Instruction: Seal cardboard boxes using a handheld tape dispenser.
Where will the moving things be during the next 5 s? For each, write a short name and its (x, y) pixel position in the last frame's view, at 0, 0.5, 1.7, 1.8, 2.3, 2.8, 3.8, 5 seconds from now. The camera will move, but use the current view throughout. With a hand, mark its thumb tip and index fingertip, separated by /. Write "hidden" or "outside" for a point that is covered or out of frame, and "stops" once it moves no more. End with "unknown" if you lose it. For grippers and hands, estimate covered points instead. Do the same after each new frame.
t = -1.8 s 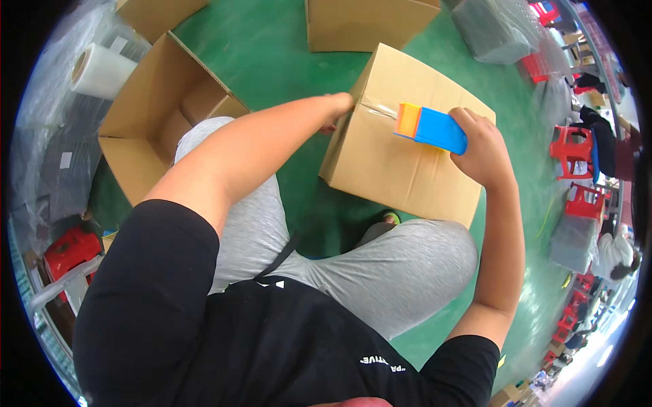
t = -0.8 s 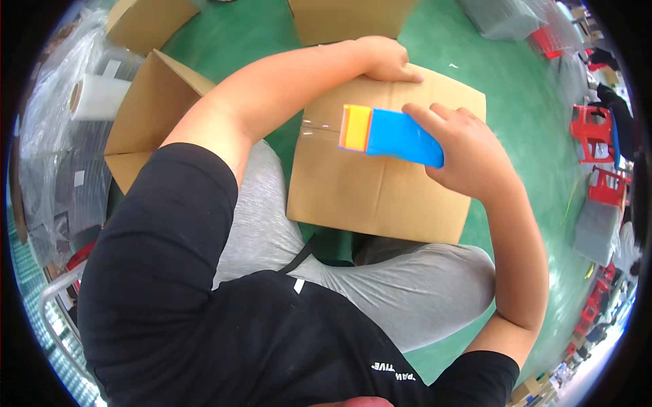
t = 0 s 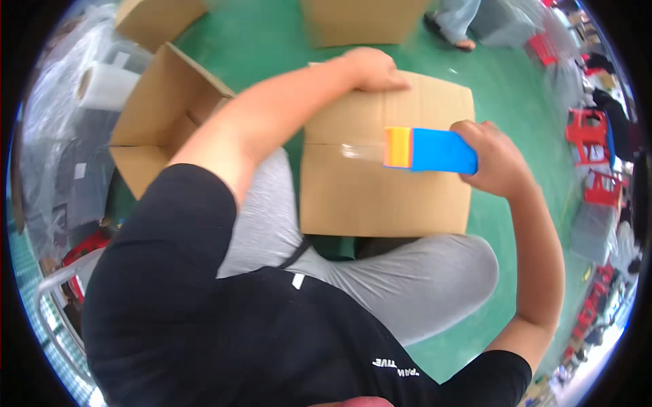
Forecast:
closed cardboard box: (385, 155) (383, 156) (400, 157) (401, 156) (393, 154) (381, 142) (402, 127) (437, 110)
blue and orange tape dispenser: (430, 150) (510, 167) (482, 159) (479, 158) (476, 165) (495, 176) (527, 165) (467, 146)
left hand: (409, 88)/(381, 80) (400, 86)/(369, 78) (454, 168)/(474, 150) (455, 167)/(470, 150) (456, 172)/(452, 156) (467, 163)/(444, 137) (326, 150)/(374, 127) (450, 114)/(445, 120)
right hand: (467, 172)/(456, 138) (528, 182)/(527, 157) (489, 174)/(496, 155) (491, 172)/(495, 154) (476, 166)/(476, 151) (502, 196)/(511, 191) (515, 197)/(540, 179) (473, 170)/(492, 151)

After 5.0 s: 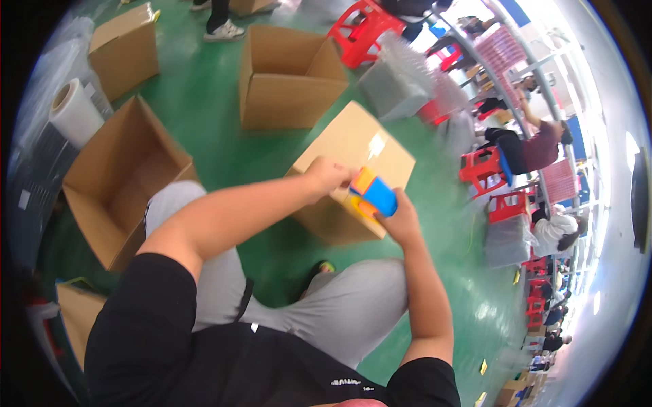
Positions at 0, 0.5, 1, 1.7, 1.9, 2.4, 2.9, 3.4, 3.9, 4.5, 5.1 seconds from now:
blue and orange tape dispenser: (372, 195) (402, 234) (391, 230) (384, 225) (385, 227) (404, 232) (387, 236) (376, 227) (427, 263) (381, 253) (374, 151)
left hand: (357, 174)/(353, 179) (280, 151)/(277, 161) (275, 147)/(268, 155) (278, 142)/(270, 136) (330, 213)/(351, 183) (326, 217)/(347, 190) (350, 197)/(342, 190) (344, 192)/(349, 167) (354, 199)/(355, 174) (360, 198)/(362, 173) (348, 193)/(352, 166)
right hand: (379, 211)/(391, 194) (410, 251)/(417, 231) (405, 246)/(411, 229) (399, 236)/(404, 224) (400, 238)/(406, 225) (421, 251)/(426, 229) (407, 249)/(410, 237) (390, 245)/(396, 232) (439, 278)/(443, 265) (383, 256)/(386, 247) (361, 167)/(374, 159)

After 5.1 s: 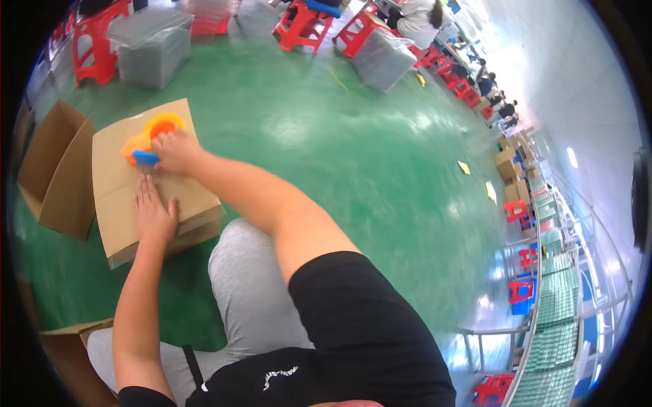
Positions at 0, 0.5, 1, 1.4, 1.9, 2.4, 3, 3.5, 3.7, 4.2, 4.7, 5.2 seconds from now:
left hand: (168, 200)/(147, 177) (167, 200)/(148, 179) (140, 194)/(127, 181) (92, 242)/(112, 243) (119, 241)/(130, 242) (126, 242)/(134, 259) (148, 226)/(128, 210) (145, 232)/(128, 213) (133, 243)/(111, 228) (112, 246)/(108, 221) stops
right hand: (156, 167)/(159, 147) (217, 190)/(224, 222) (198, 211)/(199, 220) (203, 208)/(202, 218) (223, 200)/(227, 212) (225, 199)/(238, 210) (177, 230)/(167, 230) (193, 232)/(202, 224) (204, 228)/(213, 219) (224, 205)/(230, 196) (227, 216)/(237, 213) (223, 204)/(216, 202)

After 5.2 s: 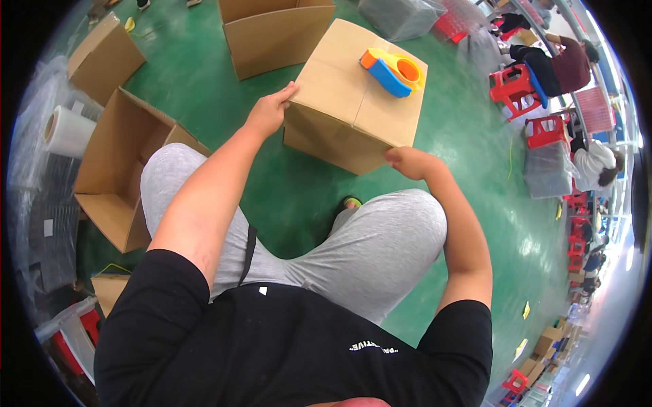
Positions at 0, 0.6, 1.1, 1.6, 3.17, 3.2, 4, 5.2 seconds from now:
closed cardboard box: (356, 98) (355, 108) (331, 126) (320, 104) (384, 97) stops
blue and orange tape dispenser: (391, 72) (391, 72) (356, 95) (419, 87) (440, 137) (433, 136) (441, 153) (437, 162)
left hand: (281, 102)/(297, 85) (301, 145)/(294, 133) (284, 88)/(270, 70) (274, 80)/(244, 69) (418, 116)/(416, 123) (418, 128)/(413, 127) (318, 70)/(316, 73) (294, 64)/(289, 68)
right hand: (394, 165)/(387, 159) (407, 118)/(415, 97) (373, 111)/(365, 91) (421, 108)/(425, 93) (446, 152)/(451, 127) (447, 153)/(449, 130) (451, 174)/(458, 147) (450, 180)/(452, 157)

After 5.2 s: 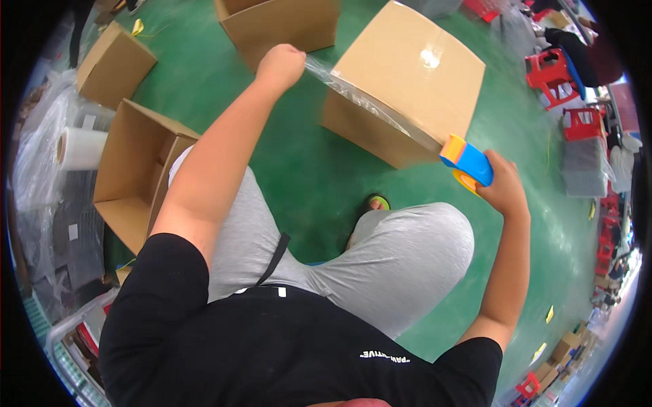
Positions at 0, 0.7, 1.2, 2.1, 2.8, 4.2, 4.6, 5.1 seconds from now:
blue and orange tape dispenser: (467, 164) (465, 163) (468, 163) (496, 190) (439, 189) (440, 78) stops
left hand: (302, 54)/(297, 59) (321, 92)/(317, 98) (377, 96)/(375, 61) (376, 130)/(404, 98) (379, 130)/(405, 98) (367, 129)/(394, 90) (309, 59)/(314, 80) (328, 83)/(326, 94)
right hand: (480, 185)/(484, 159) (477, 181)/(484, 159) (478, 181)/(484, 161) (506, 208)/(508, 188) (442, 194)/(445, 178) (436, 134)/(416, 148) (448, 145)/(431, 151) (444, 150)/(431, 155)

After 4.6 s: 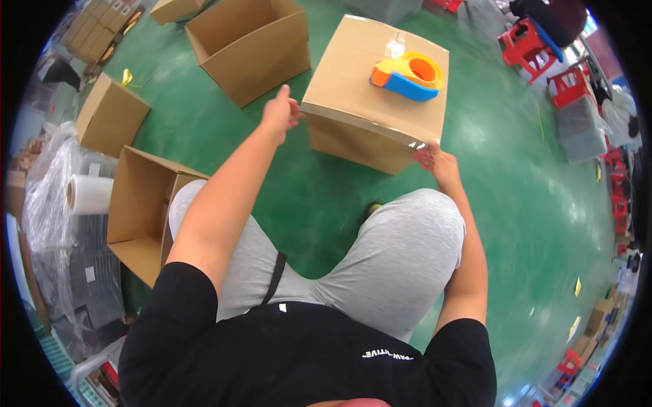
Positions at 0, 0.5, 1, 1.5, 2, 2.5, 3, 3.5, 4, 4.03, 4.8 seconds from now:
closed cardboard box: (375, 95) (375, 95) (375, 95) (375, 95) (375, 95) (375, 95) (375, 95) (376, 91) (372, 123) (369, 128) (365, 144)
blue and orange tape dispenser: (407, 77) (407, 77) (407, 77) (407, 77) (407, 77) (407, 77) (407, 77) (407, 77) (500, 69) (504, 66) (447, 75)
left hand: (287, 86)/(295, 105) (308, 105)/(309, 115) (311, 107)/(303, 116) (331, 107)/(325, 85) (339, 129)/(334, 103) (334, 131)/(329, 106) (300, 171)/(289, 160) (315, 95)/(311, 90) (298, 174)/(296, 148) (293, 160)/(289, 139) (316, 168)/(307, 142)
right hand: (433, 140)/(420, 151) (431, 145)/(420, 154) (431, 147)/(425, 161) (370, 137)/(355, 126) (400, 181)/(391, 178) (408, 155)/(394, 150) (397, 143)/(381, 139) (434, 125)/(431, 120) (473, 78)/(491, 78) (475, 72)/(491, 73) (441, 88)/(458, 88)

